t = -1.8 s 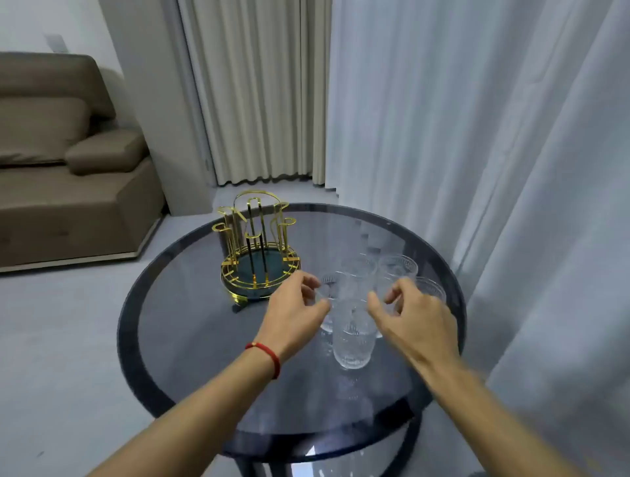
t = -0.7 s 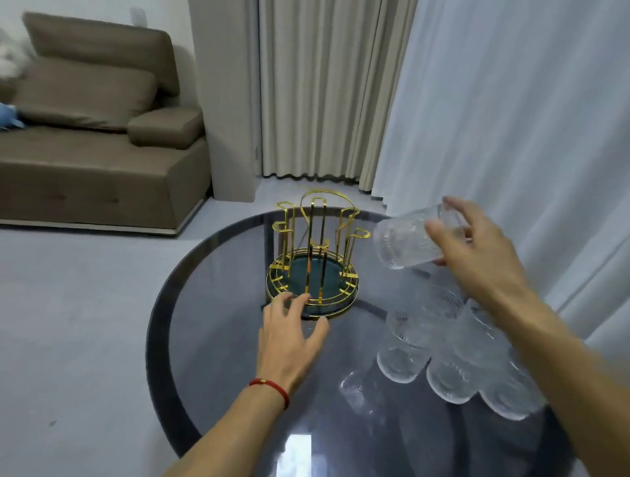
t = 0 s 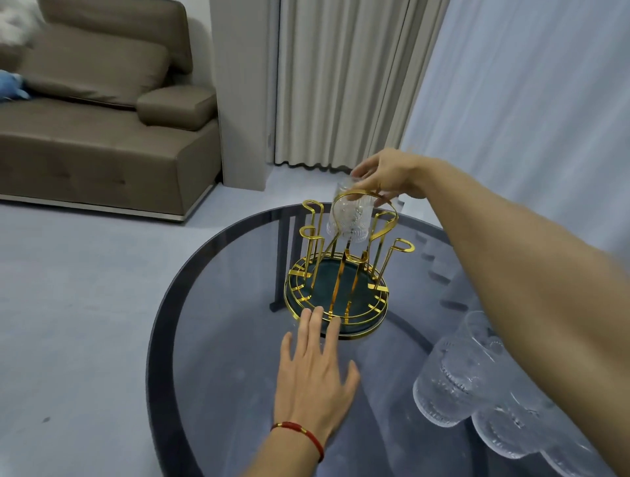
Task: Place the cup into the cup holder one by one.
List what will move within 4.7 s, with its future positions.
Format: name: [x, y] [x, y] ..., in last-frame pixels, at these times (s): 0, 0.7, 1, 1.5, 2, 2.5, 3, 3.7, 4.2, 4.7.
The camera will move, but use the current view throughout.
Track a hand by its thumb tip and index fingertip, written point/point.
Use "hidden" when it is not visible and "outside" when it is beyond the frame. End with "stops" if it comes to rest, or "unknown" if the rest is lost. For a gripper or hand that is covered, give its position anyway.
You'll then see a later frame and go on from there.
clear ribbed glass cup: [351, 211] [350, 225] stops
clear ribbed glass cup: [451, 384] [451, 384] [451, 384] [444, 388] [439, 396] [406, 350] [457, 151] [309, 209] [308, 227] [310, 227]
left hand: [354, 356]/[336, 312] [350, 355]/[334, 313] [355, 367]/[350, 321] [417, 408]/[414, 353] [454, 453]/[438, 327] [435, 389]/[384, 313] [355, 369]/[342, 313] [352, 363]/[339, 312] [350, 366]/[339, 314] [359, 368]/[347, 318]
right hand: [347, 196]/[350, 179] [383, 189]/[375, 182] [459, 310]/[457, 302] [442, 399]/[439, 337] [435, 436]/[427, 344] [445, 349]/[429, 320] [487, 136]/[508, 115] [301, 194]/[305, 168] [310, 225]/[295, 190] [442, 346]/[437, 313]

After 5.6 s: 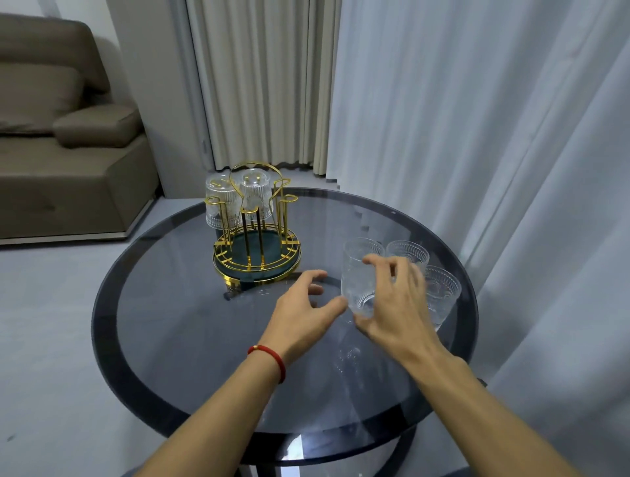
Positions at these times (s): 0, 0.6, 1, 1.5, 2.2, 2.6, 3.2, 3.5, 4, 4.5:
clear ribbed glass cup: [362, 276] [300, 272] [333, 228] [299, 157] [285, 183] [282, 196] stops
clear ribbed glass cup: [438, 295] [438, 295] [438, 295] [438, 295] [438, 295] [438, 295] [438, 295] [421, 297] [440, 283] [346, 286]
left hand: [346, 296]/[328, 269] [296, 273]/[295, 257] [275, 279]/[261, 260] [281, 297]/[265, 262] [282, 296]/[266, 262] [281, 295]/[266, 261] [281, 296]/[266, 262] [320, 305]/[309, 269] [362, 304]/[357, 282] [343, 290]/[316, 260]
right hand: [356, 316]/[366, 260] [316, 258]/[321, 240] [343, 217]/[368, 198] [300, 141]/[326, 132] [287, 178]/[287, 155] [287, 199]/[279, 171] [357, 216]/[349, 200] [391, 286]/[446, 259] [414, 281]/[453, 263] [341, 296]/[352, 245]

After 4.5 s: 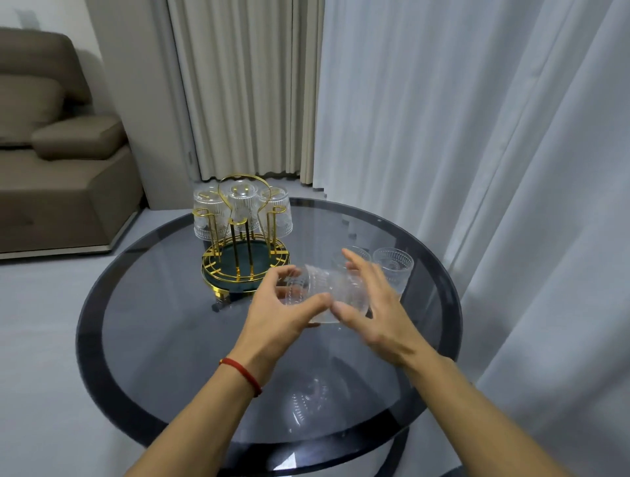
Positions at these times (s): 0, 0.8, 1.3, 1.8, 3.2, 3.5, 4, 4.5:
clear ribbed glass cup: [333, 293] [257, 204] [201, 206] [206, 235] stops
clear ribbed glass cup: [351, 260] [351, 260] [351, 260] [351, 260] [330, 270] [299, 281] [286, 277] [314, 228]
left hand: [330, 298]/[304, 269] [264, 314]/[253, 281] [261, 308]/[248, 271] [261, 309]/[248, 272] [303, 292]/[295, 269] [314, 285]/[298, 264] [269, 269]/[278, 270] [261, 305]/[249, 272]
right hand: [328, 303]/[338, 253] [261, 193]/[284, 163] [189, 190]/[213, 165] [189, 218]/[209, 198] [328, 291]/[337, 243] [302, 311]/[296, 249] [300, 267]/[302, 252] [316, 216]/[345, 203]

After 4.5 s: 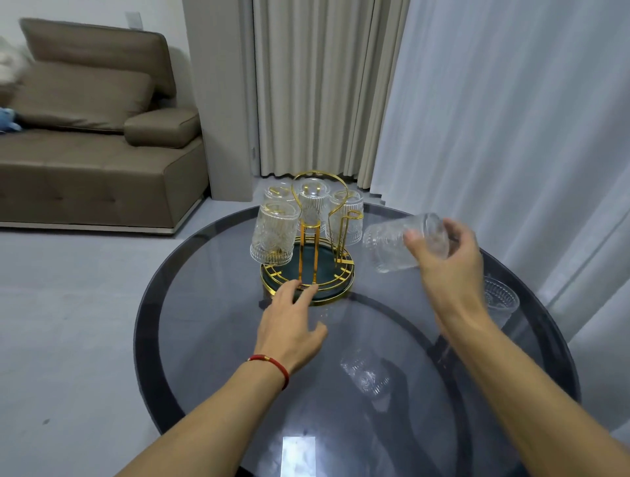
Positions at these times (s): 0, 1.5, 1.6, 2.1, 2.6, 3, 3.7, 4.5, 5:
clear ribbed glass cup: [405, 243] [343, 235] [346, 244] stops
clear ribbed glass cup: [497, 302] [497, 302] [497, 302] [481, 310] [428, 306] [363, 307] [314, 214] [309, 247] [309, 247]
left hand: [322, 319]/[312, 281] [334, 326]/[326, 279] [347, 326]/[343, 275] [380, 327]/[389, 289] [413, 308]/[379, 280] [355, 283]/[349, 278] [332, 327]/[313, 281] [332, 331]/[318, 300] [331, 331]/[319, 297]
right hand: [408, 228]/[440, 216] [331, 237]/[368, 197] [353, 243]/[386, 207] [455, 315]/[530, 301] [407, 336]/[429, 278] [381, 311]/[383, 277] [303, 196]/[319, 161] [292, 232]/[309, 212] [342, 199]/[341, 198]

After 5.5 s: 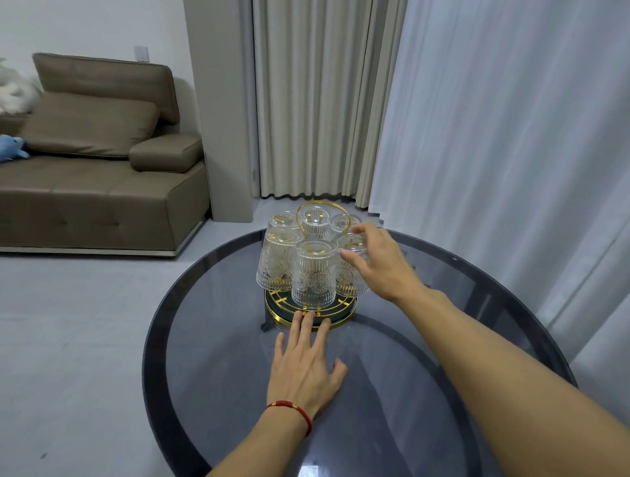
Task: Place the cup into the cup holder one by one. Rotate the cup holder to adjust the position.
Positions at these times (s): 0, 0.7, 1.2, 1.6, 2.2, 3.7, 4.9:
right hand: [341, 251]/[351, 230] [360, 249]/[359, 237] [375, 252]/[365, 239] [376, 253]/[365, 239] [361, 217]/[357, 211] [358, 205]/[350, 219] [315, 166]/[314, 210]

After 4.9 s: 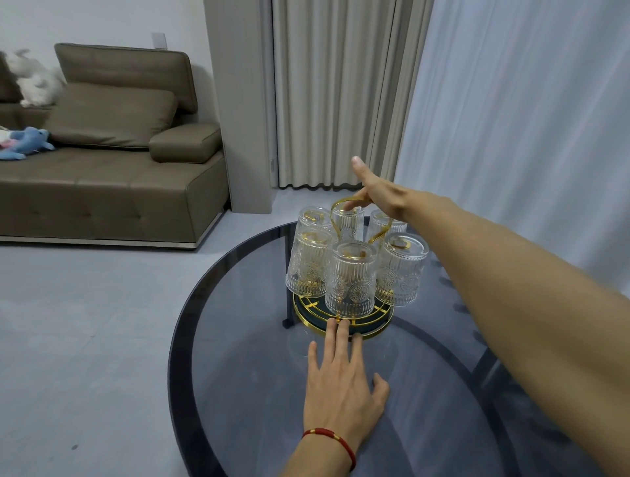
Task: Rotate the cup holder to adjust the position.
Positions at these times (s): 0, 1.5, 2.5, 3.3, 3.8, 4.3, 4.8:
right hand: [352, 158]/[346, 207] [355, 152]/[342, 188] [312, 173]/[321, 213] [348, 155]/[352, 218] [351, 159]/[351, 217] [363, 135]/[353, 175] [322, 195]/[338, 226]

